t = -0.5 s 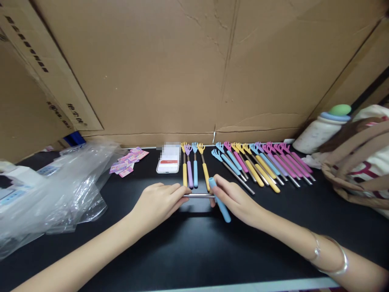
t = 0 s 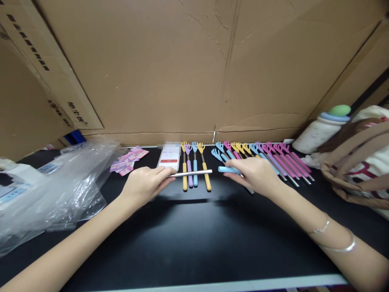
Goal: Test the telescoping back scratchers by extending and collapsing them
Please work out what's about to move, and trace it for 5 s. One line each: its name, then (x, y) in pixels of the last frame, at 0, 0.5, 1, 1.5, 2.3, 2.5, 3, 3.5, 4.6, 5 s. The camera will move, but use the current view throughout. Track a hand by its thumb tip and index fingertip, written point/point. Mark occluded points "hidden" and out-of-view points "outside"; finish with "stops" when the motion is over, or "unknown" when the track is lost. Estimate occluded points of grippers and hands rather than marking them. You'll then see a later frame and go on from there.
light blue back scratcher with metal shaft: (182, 174) (185, 176) (186, 179) (186, 183) (187, 186) stops
light blue handle grip: (236, 170) (230, 175) (228, 177) (226, 185) (225, 185) (225, 189) stops
left hand: (172, 178)/(170, 173) (171, 179)/(170, 175) (174, 182)/(173, 180) (174, 184)/(174, 179) (179, 189)/(178, 185) (178, 189)/(178, 183) (180, 190)/(178, 186) (180, 191)/(180, 186) (178, 190)/(182, 183) (173, 190)/(182, 184)
right hand: (225, 174)/(230, 169) (220, 178)/(222, 174) (220, 178)/(218, 175) (214, 185)/(214, 187) (214, 187)/(215, 183) (212, 189)/(213, 193) (211, 192)/(214, 192) (211, 191)/(214, 189) (212, 192)/(217, 190) (214, 190)/(217, 189)

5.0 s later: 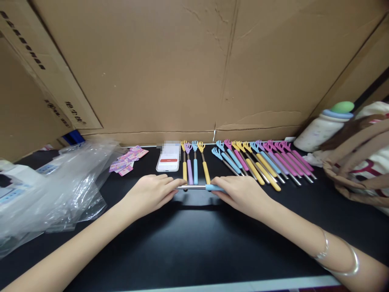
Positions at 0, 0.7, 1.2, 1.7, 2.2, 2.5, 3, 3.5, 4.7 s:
light blue back scratcher with metal shaft: (188, 187) (186, 176) (184, 174) (187, 186) (187, 183) (187, 182) (188, 192) (189, 186) (189, 187)
light blue handle grip: (226, 188) (231, 174) (231, 172) (230, 188) (227, 181) (227, 181) (227, 196) (228, 186) (229, 187)
left hand: (173, 190)/(182, 184) (168, 177)/(167, 174) (166, 174)/(165, 170) (170, 184)/(172, 181) (173, 185)/(173, 183) (174, 185)/(173, 183) (173, 188)/(173, 185) (176, 188)/(176, 187) (176, 188)/(176, 184)
right hand: (214, 190)/(218, 188) (223, 177)/(228, 173) (225, 175)/(226, 173) (222, 185)/(227, 199) (217, 184)/(220, 183) (218, 183)/(221, 181) (216, 190)/(222, 206) (215, 188)/(225, 186) (217, 189)/(218, 184)

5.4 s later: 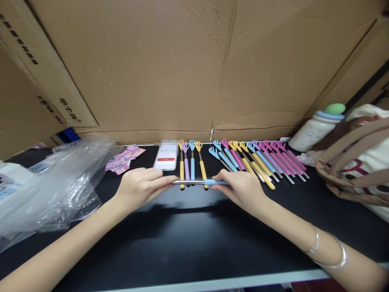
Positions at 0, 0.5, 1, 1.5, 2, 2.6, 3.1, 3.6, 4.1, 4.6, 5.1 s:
light blue back scratcher with metal shaft: (185, 182) (188, 190) (190, 188) (191, 190) (189, 184) (189, 186) (189, 190) (189, 186) (188, 181) stops
light blue handle grip: (224, 182) (224, 193) (226, 188) (225, 188) (222, 182) (222, 184) (222, 191) (219, 184) (219, 177) stops
left hand: (171, 182)/(174, 177) (172, 187)/(177, 183) (177, 191)/(178, 188) (179, 192)/(181, 190) (173, 185)/(172, 182) (173, 187)/(175, 183) (172, 190)/(173, 187) (172, 187)/(172, 185) (172, 184)/(172, 182) (173, 185)/(175, 183) (170, 183)/(171, 180)
right hand: (213, 185)/(219, 182) (210, 187)/(212, 197) (212, 185)/(218, 188) (211, 189)/(217, 188) (228, 187)/(230, 189) (230, 185)/(234, 194) (227, 187)/(237, 202) (220, 185)/(224, 194) (220, 178)/(219, 176) (223, 182)/(222, 177) (219, 181)/(219, 180)

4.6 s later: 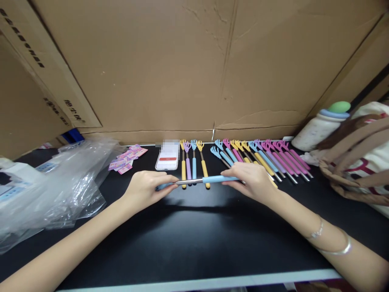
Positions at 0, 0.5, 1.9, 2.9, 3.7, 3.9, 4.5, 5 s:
light blue back scratcher with metal shaft: (191, 182) (190, 181) (191, 186) (190, 193) stops
light blue handle grip: (223, 178) (222, 178) (220, 184) (217, 194) stops
left hand: (175, 184)/(176, 183) (171, 182)/(173, 180) (175, 188)/(178, 185) (176, 191)/(178, 188) stops
right hand: (224, 182)/(223, 177) (220, 181)/(221, 180) (216, 188)/(217, 185) (212, 191)/(215, 205) (212, 196)/(217, 194) (212, 196)/(218, 193) (212, 197)/(214, 194) (212, 198)/(212, 193)

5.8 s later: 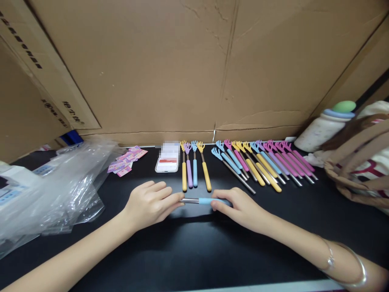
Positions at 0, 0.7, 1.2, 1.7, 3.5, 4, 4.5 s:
light blue back scratcher with metal shaft: (192, 200) (195, 197) (199, 207) (198, 190) (198, 169) (200, 169) (195, 151)
light blue handle grip: (220, 202) (223, 195) (226, 205) (233, 189) (298, 166) hidden hidden
left hand: (181, 200)/(180, 195) (184, 201)/(184, 195) (187, 205)/(190, 201) (179, 193)/(178, 188) (117, 172)/(122, 174) (128, 164)/(128, 165) (106, 149)/(106, 148)
right hand: (211, 202)/(214, 210) (215, 199)/(218, 194) (209, 205)/(206, 204) (216, 189)/(217, 188) (283, 156)/(280, 163) unknown

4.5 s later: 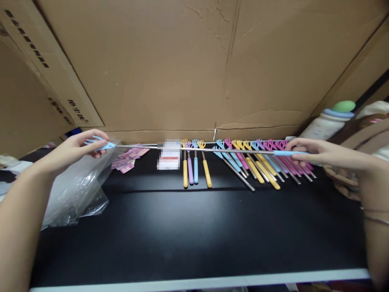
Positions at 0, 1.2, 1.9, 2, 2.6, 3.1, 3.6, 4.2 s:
light blue back scratcher with metal shaft: (196, 149) (199, 143) (196, 152) (195, 155) (196, 166) (194, 165) (196, 180) (195, 189)
light blue handle grip: hidden (288, 139) (254, 148) (243, 153) (228, 167) (227, 167) (229, 178) (230, 190)
left hand: (110, 145)/(110, 145) (111, 142)/(110, 139) (141, 150)/(138, 149) (148, 153)/(146, 151) (162, 167)/(159, 162) (163, 165)/(159, 158) (173, 182)/(170, 180) (174, 190)/(171, 188)

